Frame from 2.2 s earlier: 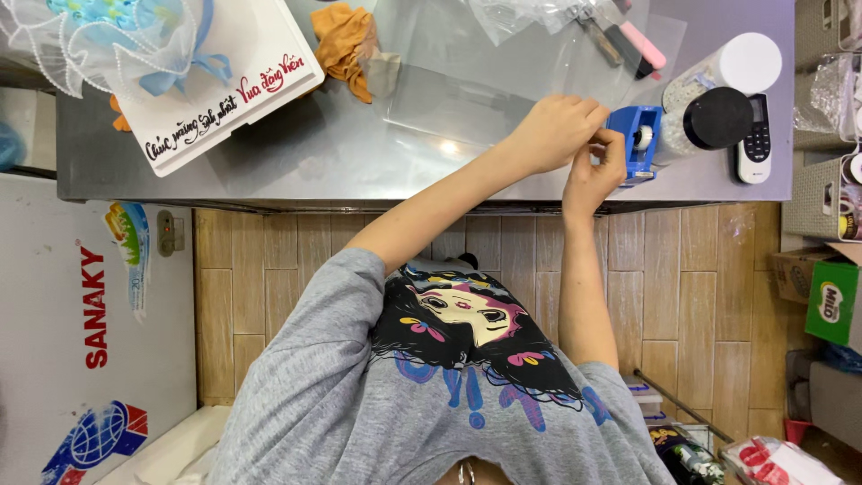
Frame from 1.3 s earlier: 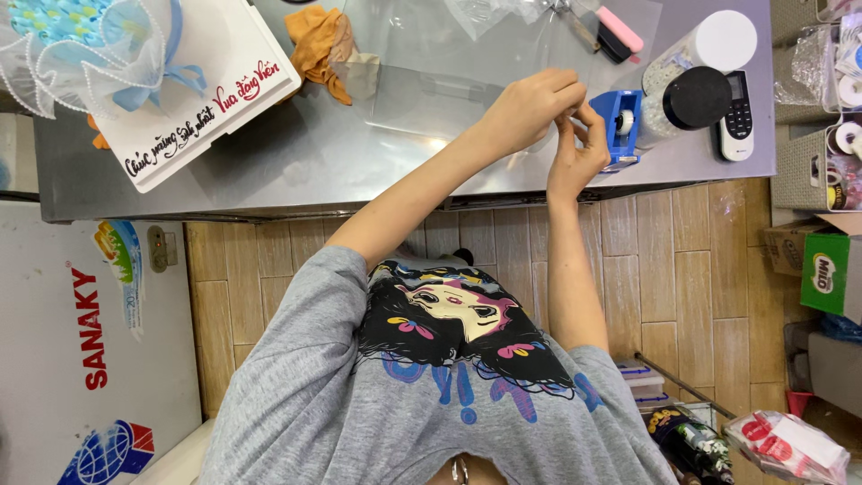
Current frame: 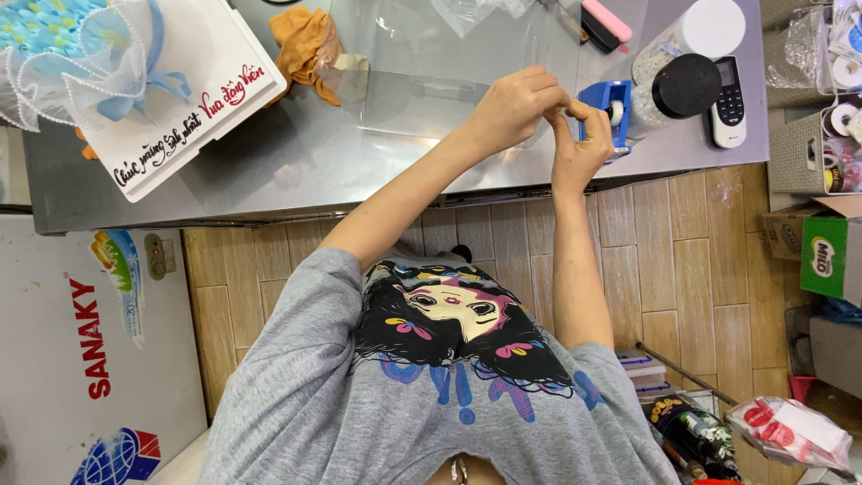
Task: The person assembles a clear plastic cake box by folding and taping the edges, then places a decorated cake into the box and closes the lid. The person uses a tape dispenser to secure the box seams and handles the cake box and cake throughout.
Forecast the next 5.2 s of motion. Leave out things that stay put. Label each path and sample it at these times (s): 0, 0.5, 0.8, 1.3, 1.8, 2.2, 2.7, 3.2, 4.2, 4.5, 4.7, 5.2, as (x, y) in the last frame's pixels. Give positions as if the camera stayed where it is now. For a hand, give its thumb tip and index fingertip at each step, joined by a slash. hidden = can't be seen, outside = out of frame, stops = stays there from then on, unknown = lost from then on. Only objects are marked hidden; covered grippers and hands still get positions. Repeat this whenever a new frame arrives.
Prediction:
right hand: (553, 110)/(567, 107) (552, 111)/(563, 107) (551, 112)/(562, 106) (550, 111)/(562, 103) (548, 109)/(560, 103) (616, 132)/(626, 134) (625, 161)/(619, 162) (620, 162)/(627, 167) (562, 120)/(576, 119) stops

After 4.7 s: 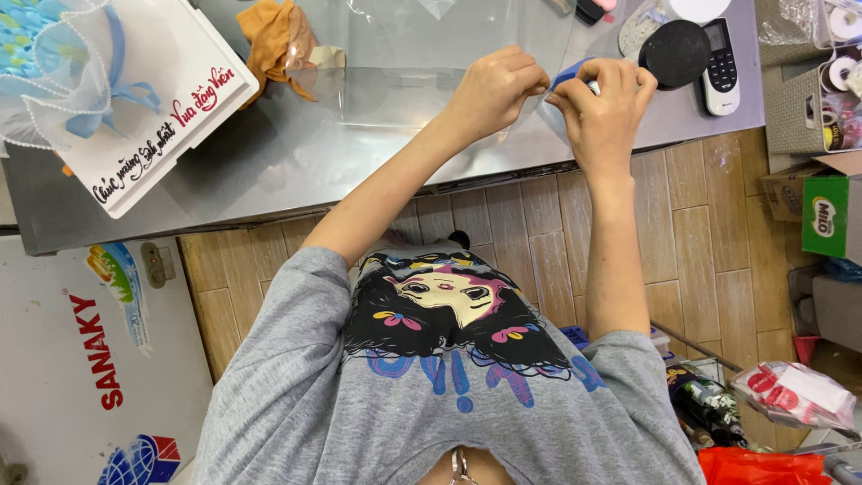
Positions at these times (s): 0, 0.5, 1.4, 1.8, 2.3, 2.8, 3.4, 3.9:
left hand: (540, 88)/(536, 88) (540, 87)/(537, 87) (548, 96)/(543, 88) (547, 95)/(542, 86) (546, 96)/(543, 88) (546, 94)/(545, 89) (536, 117)/(541, 113) (533, 128)/(537, 125)
right hand: (548, 99)/(563, 97) (550, 96)/(561, 94) (555, 90)/(565, 91) (558, 92)/(570, 88) (558, 91)/(572, 87) (558, 91)/(572, 88) (554, 115)/(590, 84) (570, 103)/(601, 79)

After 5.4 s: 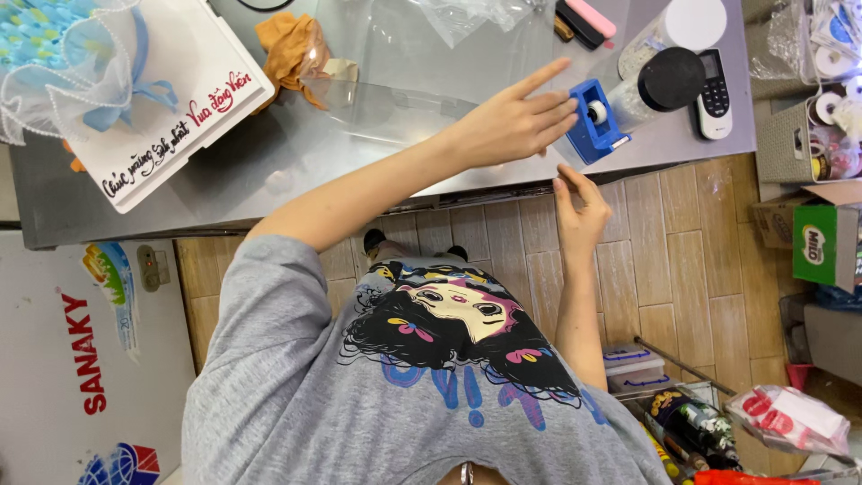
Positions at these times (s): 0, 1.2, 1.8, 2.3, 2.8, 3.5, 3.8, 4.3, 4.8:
clear plastic cake box sleeve: (438, 84) (490, 55) (433, 40) (441, 44) outside outside outside outside (515, 11)
crumpled beige tissue: (338, 81) (338, 81) (338, 81) (338, 81) (338, 81) (398, 65) (369, 68) stops
crumpled translucent white plastic film: (471, 18) (471, 18) (471, 18) (471, 18) outside outside stops
left hand: (540, 134)/(548, 119) (443, 69)/(437, 47) (380, 186)/(348, 117) outside outside (398, 85)/(392, 46) (377, 18)/outside (378, 44)/outside outside
right hand: (558, 182)/(565, 169) outside outside outside outside outside outside (513, 133)/(597, 103) (471, 167)/(495, 114)

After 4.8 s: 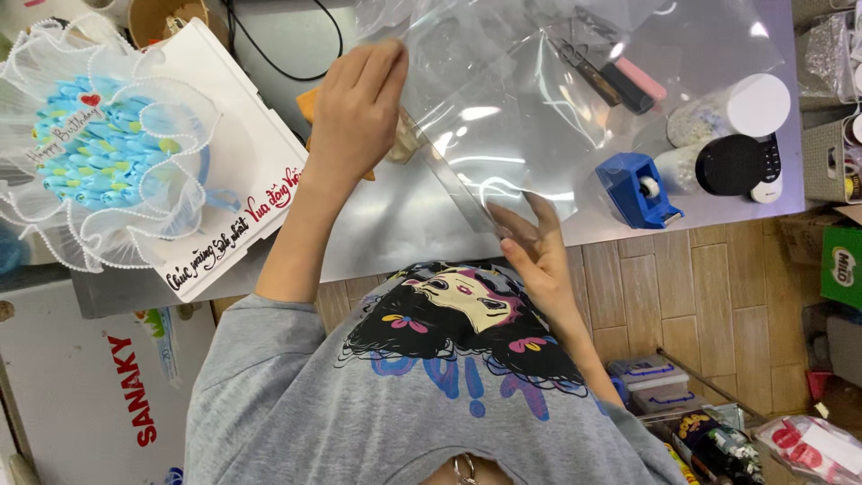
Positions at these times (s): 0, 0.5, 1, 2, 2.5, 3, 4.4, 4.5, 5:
clear plastic cake box sleeve: (552, 108) (558, 126) (534, 131) (535, 131) (540, 127) (536, 123) (548, 119) (551, 118) (561, 119)
blue tape dispenser: (637, 190) (637, 190) (637, 190) (637, 190) (637, 190) (637, 190) (662, 205) (664, 203) (670, 203)
left hand: (396, 94)/(407, 61) (513, 244)/(529, 226) (558, 238)/(573, 217) (619, 227)/(619, 212) (642, 222)/(639, 207) (632, 244)/(630, 232) (634, 259)/(631, 240) (636, 257)/(631, 239) (639, 251)/(632, 233)
right hand: (507, 246)/(529, 192) (513, 259)/(534, 201) (575, 240)/(562, 230) (591, 244)/(587, 234) (633, 238)/(619, 233) (614, 245)/(612, 239) (649, 207)/(655, 204) (652, 206)/(654, 206) (671, 229)/(672, 227)

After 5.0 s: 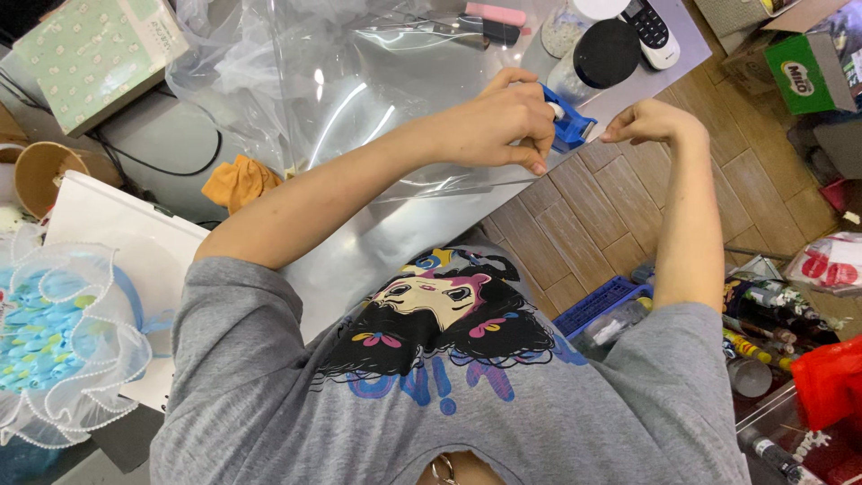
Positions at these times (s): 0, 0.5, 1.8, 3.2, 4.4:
clear plastic cake box sleeve: (411, 94) (406, 93) (394, 105) (403, 104) (406, 107)
left hand: (540, 179)/(529, 166) (546, 184)/(536, 169) (543, 180)/(533, 172) (553, 169)/(532, 171) (542, 193)/(542, 184)
right hand: (605, 140)/(608, 137) (609, 131)/(625, 116) (533, 188)/(572, 143) (556, 196)/(573, 174) (534, 207)/(540, 209)

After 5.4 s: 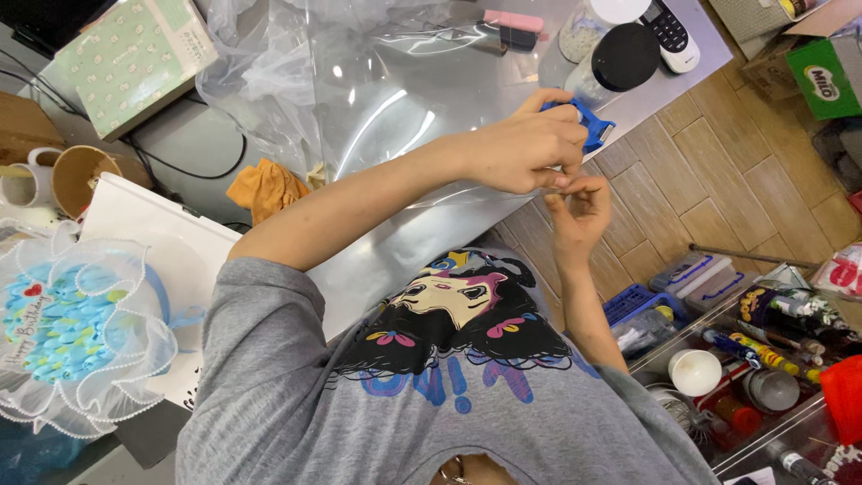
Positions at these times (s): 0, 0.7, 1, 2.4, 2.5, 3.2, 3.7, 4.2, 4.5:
clear plastic cake box sleeve: (428, 101) (433, 102) (437, 101) (435, 81) (430, 76) (394, 92) (407, 47) (418, 86) (393, 110)
left hand: (560, 189)/(561, 183) (563, 196)/(577, 177) (565, 199)/(576, 175) (296, 149)/(291, 126) (299, 179)/(279, 152) (389, 215)/(394, 200) (261, 106)/(281, 89) (168, 25)/outside (251, 192)/(279, 200)
right hand: (546, 191)/(571, 186) (545, 199)/(552, 198) (541, 197)/(555, 198) (569, 77)/(591, 41) (557, 45)/outside outside (490, 123)/(477, 6) (391, 275)/(399, 186) (574, 143)/(580, 109)

